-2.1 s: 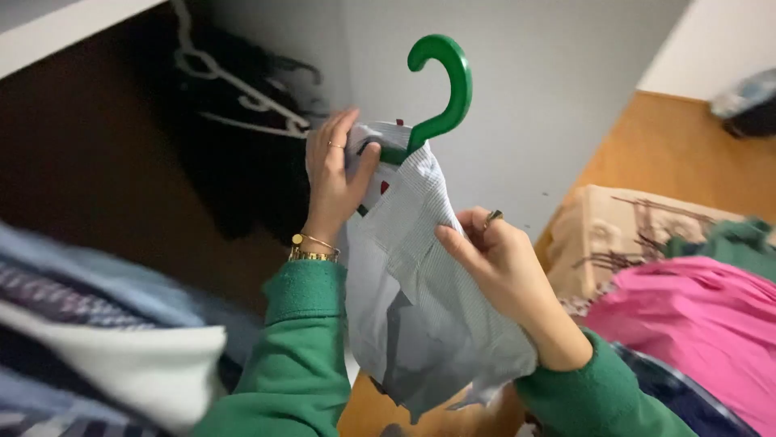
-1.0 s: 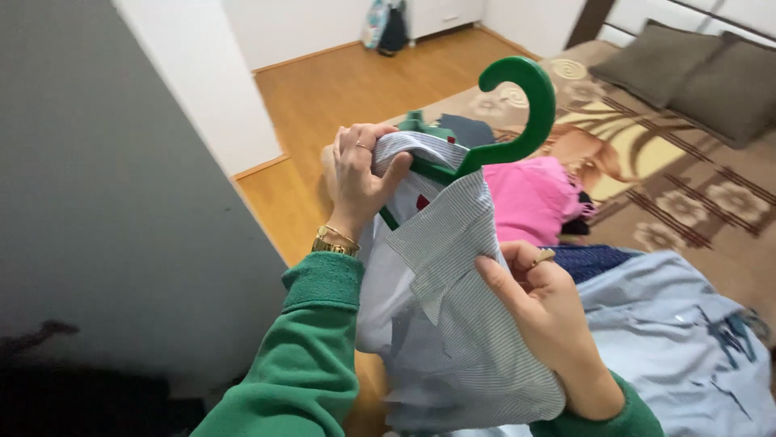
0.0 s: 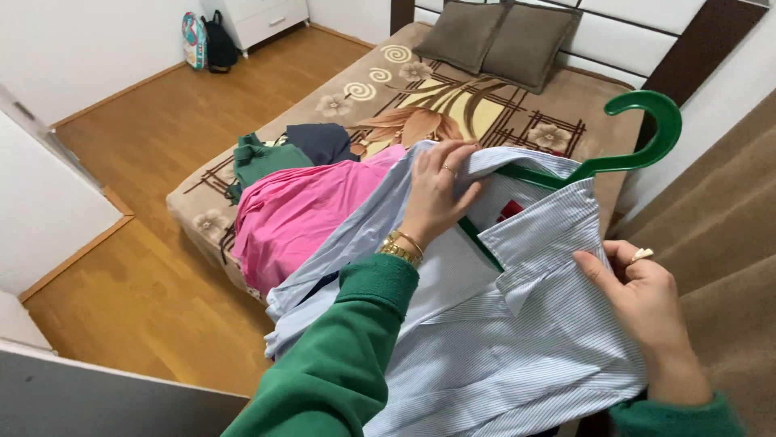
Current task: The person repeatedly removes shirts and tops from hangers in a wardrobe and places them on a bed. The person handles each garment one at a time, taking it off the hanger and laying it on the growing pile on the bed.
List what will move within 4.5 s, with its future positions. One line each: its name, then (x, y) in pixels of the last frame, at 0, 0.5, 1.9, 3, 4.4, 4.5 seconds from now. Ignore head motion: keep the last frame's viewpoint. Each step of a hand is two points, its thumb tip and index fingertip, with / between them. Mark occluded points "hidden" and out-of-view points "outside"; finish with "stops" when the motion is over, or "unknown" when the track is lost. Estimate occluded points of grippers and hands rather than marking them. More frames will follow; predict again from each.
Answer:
pale striped shirt on green hanger: (485, 322) (502, 286) (301, 353) stops
left hand: (480, 183)/(476, 146) (452, 243)/(450, 226) (429, 291)/(427, 272) (181, 385)/(169, 368) unknown
right hand: (582, 261)/(580, 260) (618, 239)/(624, 241) (531, 214)/(529, 210) (219, 283)/(210, 277) unknown

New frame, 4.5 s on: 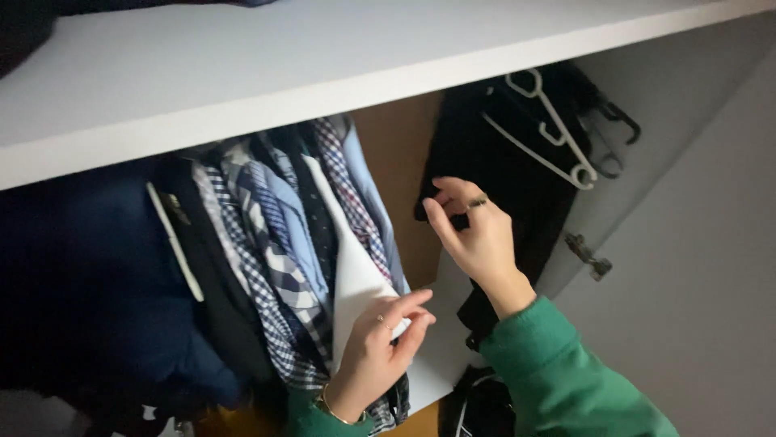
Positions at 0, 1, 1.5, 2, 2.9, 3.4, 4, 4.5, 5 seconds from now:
light blue shirt on black hanger: (376, 212) (394, 236) (407, 242) (458, 264) outside outside hidden hidden hidden
left hand: (424, 320)/(429, 290) (386, 303)/(387, 276) (405, 296)/(410, 268) (452, 302)/(461, 275) (706, 345)/(723, 338) outside unknown
right hand: (429, 204)/(437, 184) (361, 149)/(383, 162) (396, 142)/(421, 163) (483, 190)/(512, 215) outside outside unknown

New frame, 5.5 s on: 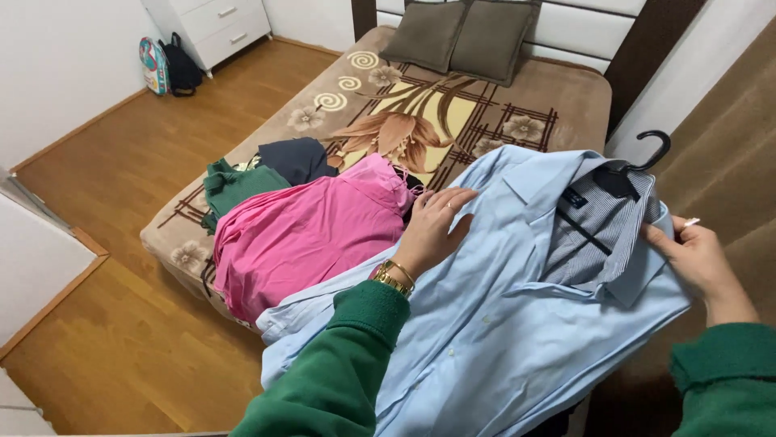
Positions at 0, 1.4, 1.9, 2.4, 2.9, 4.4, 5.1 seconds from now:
light blue shirt on black hanger: (497, 316) outside stops
left hand: (469, 217)/(477, 194) (401, 246)/(404, 229) (225, 359)/(224, 342) outside unknown
right hand: (645, 229)/(644, 224) (533, 189)/(531, 193) (362, 224)/(362, 217) (86, 429)/(68, 432) outside unknown

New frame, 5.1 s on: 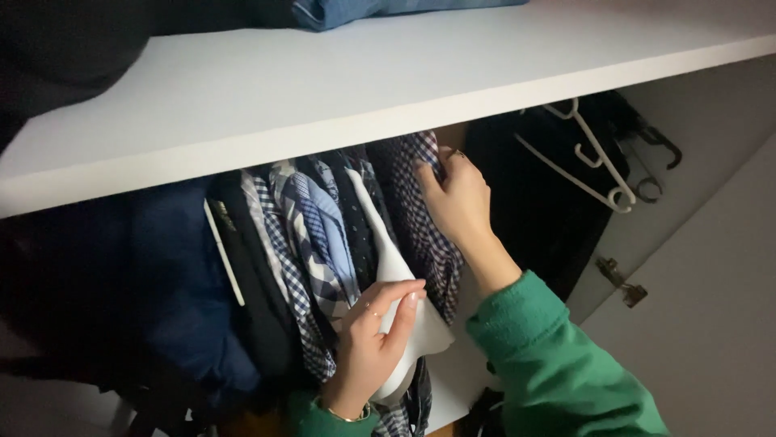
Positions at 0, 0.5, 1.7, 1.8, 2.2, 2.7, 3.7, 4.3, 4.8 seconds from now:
gingham shirt with red scarf on hanger: (424, 231) (489, 281) outside outside outside outside hidden hidden hidden
left hand: (410, 298)/(421, 285) (495, 298)/(493, 266) outside outside outside outside unknown
right hand: (419, 163)/(445, 184) (508, 228)/(525, 254) outside outside outside unknown

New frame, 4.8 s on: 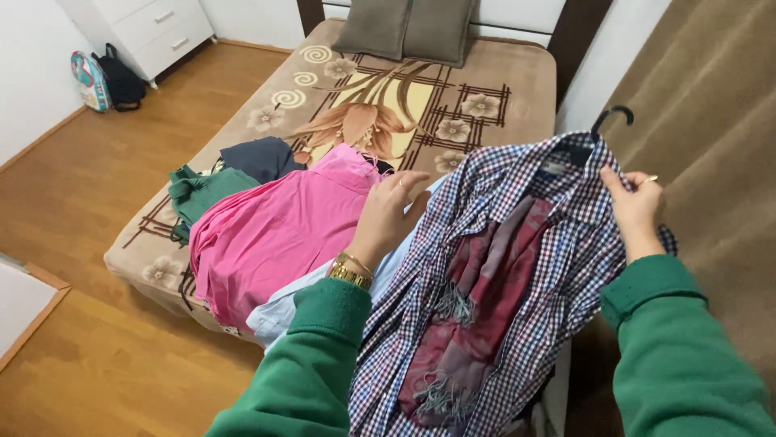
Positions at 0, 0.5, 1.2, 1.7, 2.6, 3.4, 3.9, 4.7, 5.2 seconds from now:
gingham shirt with red scarf on hanger: (497, 291) (495, 268) (481, 270) (469, 262) stops
left hand: (427, 195)/(428, 178) (424, 196)/(425, 183) (427, 193)/(428, 180) (386, 219)/(390, 207) outside unknown
right hand: (603, 169)/(615, 186) (575, 174)/(581, 187) (545, 189)/(548, 185) (485, 158)/(487, 170) (178, 353)/(194, 365) outside unknown

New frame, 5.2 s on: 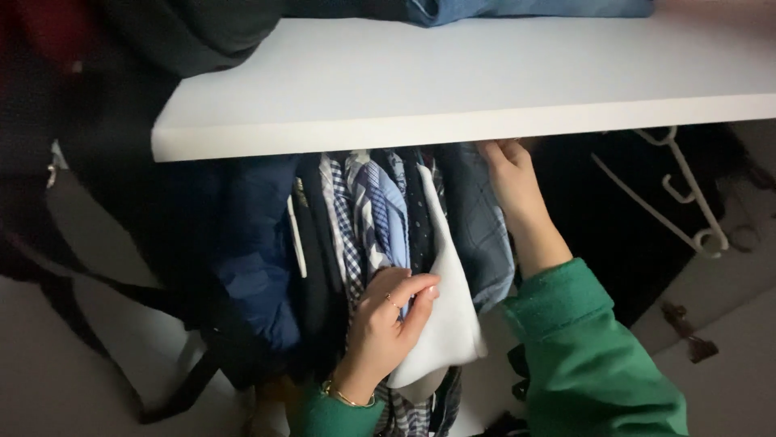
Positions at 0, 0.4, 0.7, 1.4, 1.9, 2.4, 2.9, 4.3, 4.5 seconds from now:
blue plaid shirt on black hanger: (479, 231) (494, 256) (518, 294) (571, 407) outside outside hidden hidden hidden
left hand: (431, 290)/(435, 279) (487, 298)/(492, 279) (585, 310)/(545, 277) (533, 326)/(545, 299) (558, 333)/(581, 316) outside unknown
right hand: (484, 139)/(474, 132) (529, 177)/(525, 200) (567, 219)/(556, 232) (643, 291)/(645, 291) (772, 362)/(770, 342) outside unknown

